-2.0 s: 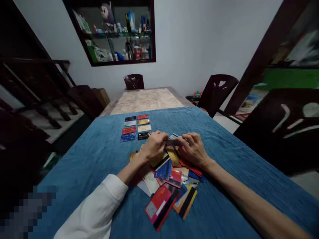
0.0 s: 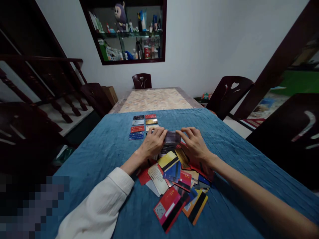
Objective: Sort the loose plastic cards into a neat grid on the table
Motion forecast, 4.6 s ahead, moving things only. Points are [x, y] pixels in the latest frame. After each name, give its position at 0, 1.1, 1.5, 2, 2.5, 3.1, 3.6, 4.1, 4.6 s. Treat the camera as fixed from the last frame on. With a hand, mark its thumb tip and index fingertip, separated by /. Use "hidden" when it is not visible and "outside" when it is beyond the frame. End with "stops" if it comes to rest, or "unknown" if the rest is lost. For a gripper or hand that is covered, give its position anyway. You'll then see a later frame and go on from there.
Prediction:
lavender plastic card: [171, 137] [140, 119] [138, 119] stops
left hand: [165, 140]/[168, 131] [136, 126]/[138, 119] [134, 125]/[136, 120] [134, 126]/[135, 123] [133, 127]/[135, 125] [132, 126]/[135, 126] [133, 127]/[135, 126] [133, 124]/[134, 124] [140, 125]/[142, 126]
right hand: [180, 141]/[175, 132] [148, 124]/[145, 117] [145, 122]/[143, 119] [145, 124]/[143, 122] [145, 124]/[143, 123] [145, 124]/[143, 124] [145, 125]/[144, 123] [146, 123]/[144, 122] [153, 124]/[152, 125]

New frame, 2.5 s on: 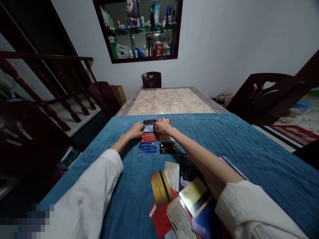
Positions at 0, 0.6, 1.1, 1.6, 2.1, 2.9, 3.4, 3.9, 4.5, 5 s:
gold plastic card: [218, 192] [218, 192] [218, 192] [218, 192] [218, 192] [218, 192] [218, 192] [215, 191] [207, 188] [208, 187]
left hand: [143, 132]/[145, 130] [142, 132]/[145, 131] [142, 132]/[145, 131] [142, 130]/[144, 130] [153, 132]/[154, 134] [182, 157]/[184, 159] [201, 183]/[218, 183] [199, 185]/[209, 184] [194, 188]/[203, 184] [198, 186]/[201, 186]
right hand: [157, 131]/[155, 128] [157, 131]/[155, 129] [157, 131]/[155, 129] [159, 129]/[157, 127] [169, 132]/[167, 133] [206, 155]/[204, 156] [223, 178]/[218, 176] [219, 187]/[216, 181] [212, 201]/[202, 177] [215, 196]/[207, 184]

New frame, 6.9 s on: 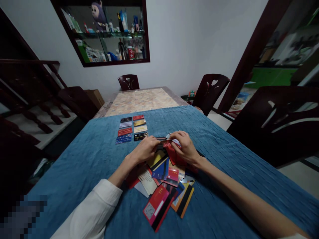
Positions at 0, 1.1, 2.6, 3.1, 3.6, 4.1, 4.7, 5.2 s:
gold plastic card: [165, 141] [161, 143] [159, 141] [161, 141] [162, 139] [161, 139] [155, 132] [144, 124]
left hand: [156, 146]/[161, 149] [155, 145]/[158, 146] [152, 141]/[157, 138] [151, 142]/[156, 139] [153, 144]/[158, 135] [154, 142]/[157, 135] [148, 137]/[151, 127] [138, 129]/[139, 121]
right hand: [172, 142]/[167, 141] [165, 142]/[162, 141] [165, 142]/[164, 137] [166, 141]/[164, 136] [165, 142]/[164, 134] [164, 142]/[164, 135] [162, 134]/[157, 127] [151, 127]/[147, 120]

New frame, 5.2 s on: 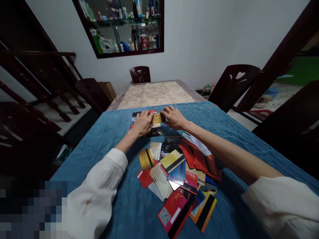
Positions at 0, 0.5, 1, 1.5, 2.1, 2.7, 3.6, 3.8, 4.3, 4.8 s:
gold plastic card: [158, 119] [152, 115] [152, 117] stops
left hand: [152, 124]/[153, 116] [147, 121]/[148, 115] [147, 121]/[148, 120] [147, 122]/[148, 122] [147, 125]/[149, 122] [147, 127]/[148, 122] [160, 133]/[163, 131] [167, 140]/[170, 137] [169, 144]/[171, 143] [164, 144]/[166, 144]
right hand: [165, 122]/[161, 114] [158, 118]/[155, 113] [158, 120]/[156, 116] [158, 120]/[156, 117] [158, 120]/[156, 118] [159, 120]/[156, 117] [173, 129]/[171, 130] [177, 135]/[175, 135] [177, 141]/[174, 139] [172, 144]/[169, 139]

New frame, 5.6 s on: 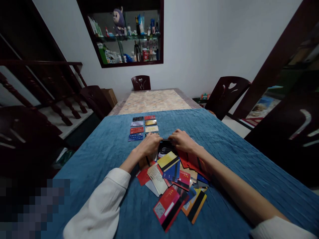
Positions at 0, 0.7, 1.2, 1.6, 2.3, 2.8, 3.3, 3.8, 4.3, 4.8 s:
black plastic card: [166, 140] [166, 137] [168, 135] [168, 137] [166, 137] [165, 135] [165, 135] [164, 135] [165, 134] [163, 133]
left hand: [158, 141]/[162, 143] [158, 139]/[162, 139] [160, 139]/[163, 139] [161, 138]/[163, 138] [159, 138]/[163, 138] [157, 135]/[160, 135] [158, 135]/[160, 136] [157, 137]/[162, 130] [158, 138]/[162, 130] [155, 136]/[159, 128]
right hand: [173, 142]/[168, 142] [172, 137]/[170, 137] [171, 132]/[168, 131] [169, 135]/[165, 135] [170, 135]/[165, 133] [170, 137]/[166, 131] [171, 137]/[167, 131] [172, 137]/[166, 131] [172, 137]/[166, 129] [168, 137]/[164, 127]

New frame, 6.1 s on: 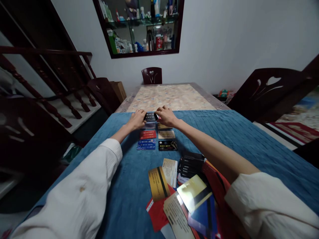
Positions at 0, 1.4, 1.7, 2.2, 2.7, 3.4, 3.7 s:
left hand: [145, 122]/[147, 115] [142, 122]/[147, 121] [143, 123]/[146, 122] [143, 121]/[146, 119] [151, 122]/[152, 125] [172, 146]/[175, 150] [181, 157]/[185, 156]
right hand: [157, 121]/[154, 115] [155, 121]/[151, 118] [154, 122]/[152, 118] [154, 118]/[153, 116] [164, 121]/[163, 122] [189, 143]/[186, 144] [196, 153]/[193, 152]

